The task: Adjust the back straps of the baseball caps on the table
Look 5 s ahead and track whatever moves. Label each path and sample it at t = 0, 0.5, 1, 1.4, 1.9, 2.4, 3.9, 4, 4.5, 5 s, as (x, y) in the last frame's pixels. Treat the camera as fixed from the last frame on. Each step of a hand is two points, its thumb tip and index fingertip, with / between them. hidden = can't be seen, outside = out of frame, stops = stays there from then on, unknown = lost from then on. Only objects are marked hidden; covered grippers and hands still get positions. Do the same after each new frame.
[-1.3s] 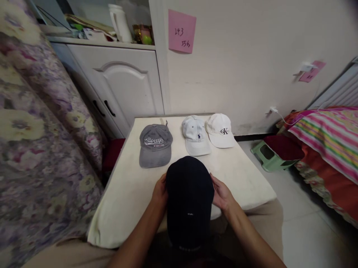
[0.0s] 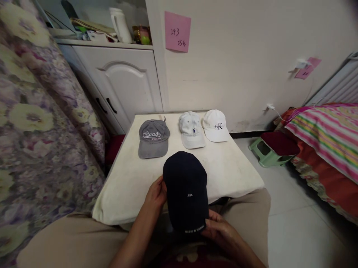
navy baseball cap: (186, 191) (205, 186) (230, 151) (231, 156) (233, 159) stops
left hand: (171, 174)/(170, 173) (180, 165)/(184, 163) (214, 162)/(217, 161) (223, 169)/(224, 168) (229, 176)/(229, 173) (229, 178)/(229, 176) (218, 163)/(215, 152) (217, 163)/(214, 151) (219, 156)/(214, 144) (219, 161)/(214, 147)
right hand: (204, 222)/(198, 212) (232, 213)/(222, 196) (248, 170)/(244, 161) (253, 174)/(251, 168) (256, 176)/(257, 175) (257, 178)/(259, 178) (256, 181)/(254, 183) (256, 183)/(253, 185) (249, 184)/(244, 190) (245, 185)/(241, 192)

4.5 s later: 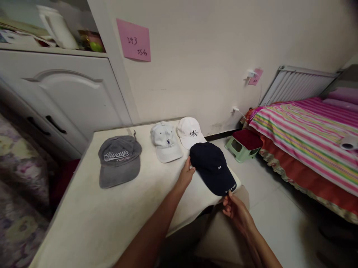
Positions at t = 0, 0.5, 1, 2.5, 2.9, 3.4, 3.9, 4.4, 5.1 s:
gray 'Always' baseball cap: (120, 160) (120, 160) (120, 160) (119, 161) (116, 158) (101, 152) (162, 205) (167, 231) (159, 223)
left hand: (197, 168)/(192, 155) (199, 173)/(192, 158) (200, 179)/(197, 163) (114, 181)/(112, 181) (105, 178)/(102, 175) (98, 176)/(93, 167) (153, 244)/(154, 234) (135, 225)/(139, 216) (115, 222)/(127, 208)
right hand: (229, 192)/(225, 199) (225, 194)/(224, 202) (208, 202)/(209, 211) (161, 198)/(165, 203) (161, 198)/(164, 204) (162, 197)/(164, 203) (179, 185)/(174, 184) (184, 206)/(176, 200) (186, 184)/(184, 182)

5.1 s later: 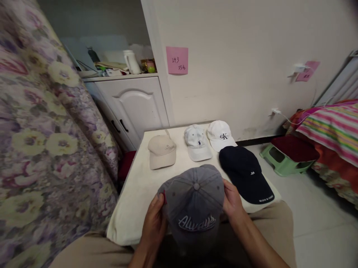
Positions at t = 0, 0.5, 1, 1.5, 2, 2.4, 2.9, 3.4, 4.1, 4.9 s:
gray 'Always' baseball cap: (193, 205) (194, 203) (203, 230) (204, 242) (197, 186) (202, 223) stops
left hand: (165, 192)/(170, 185) (168, 201)/(173, 188) (172, 219)/(175, 210) (179, 217)/(180, 210) (173, 159)/(174, 160) (186, 195)/(190, 199) (194, 200)/(200, 203) (196, 202)/(199, 211) (191, 196)/(191, 205) (194, 199)/(195, 207)
right hand: (217, 177)/(215, 175) (220, 180)/(213, 174) (239, 210)/(224, 201) (230, 201)/(226, 201) (222, 145)/(217, 148) (216, 188)/(211, 190) (196, 202)/(198, 196) (196, 200)/(198, 196) (203, 184)/(204, 191) (199, 189)/(202, 194)

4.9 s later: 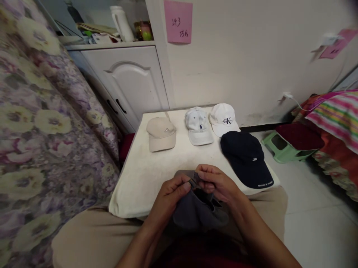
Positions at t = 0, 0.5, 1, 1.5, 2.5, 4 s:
right hand: (197, 174)/(200, 179) (195, 177)/(199, 182) (195, 179)/(198, 183) (198, 183)/(200, 185) (202, 183)/(199, 182) (198, 187)/(199, 184)

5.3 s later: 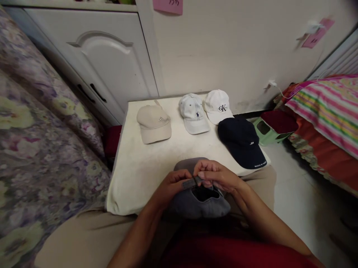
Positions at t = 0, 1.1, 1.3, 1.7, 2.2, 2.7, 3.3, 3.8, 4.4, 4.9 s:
gray 'Always' baseball cap: (199, 195) (207, 190) (206, 188) (206, 187) (199, 186) (199, 188) (199, 189) (200, 189) (206, 187) (197, 185)
left hand: (194, 181)/(192, 188) (210, 170)/(204, 177) (207, 173)/(205, 175) (206, 169)/(202, 172) (194, 169)/(192, 172) (198, 170)/(194, 173) (192, 173)/(197, 173) (199, 172)/(200, 174) (191, 179)/(201, 163) (197, 175)/(199, 161)
right hand: (198, 176)/(196, 175) (209, 172)/(211, 168) (208, 170)/(209, 165) (205, 166)/(206, 162) (211, 163)/(209, 162) (209, 166)/(209, 164) (202, 172)/(195, 166) (202, 171)/(201, 169) (206, 165)/(205, 162) (204, 164)/(203, 163)

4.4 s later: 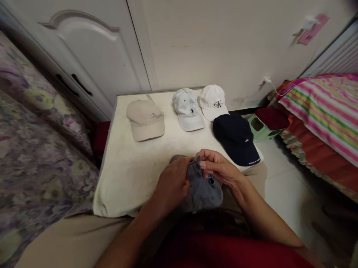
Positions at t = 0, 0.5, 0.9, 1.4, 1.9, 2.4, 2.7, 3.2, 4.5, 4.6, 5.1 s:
gray 'Always' baseball cap: (200, 188) (191, 188) (191, 187) (191, 187) (190, 186) (189, 186) (189, 187) stops
left hand: (185, 180)/(195, 163) (190, 176)/(193, 162) (198, 173)/(197, 165) (196, 172)/(196, 163) (196, 169)/(195, 161) (194, 170)/(195, 161) (191, 167)/(192, 166) (194, 168)/(194, 170) (192, 168)/(191, 170) stops
right hand: (200, 166)/(199, 162) (198, 165)/(197, 164) (199, 161)/(197, 164) (199, 160)/(199, 165) (199, 158)/(203, 161) (200, 159)/(202, 158) (198, 160)/(199, 158) (199, 160)/(199, 159) (202, 168)/(199, 167) (202, 168)/(199, 167) (195, 165)/(193, 163)

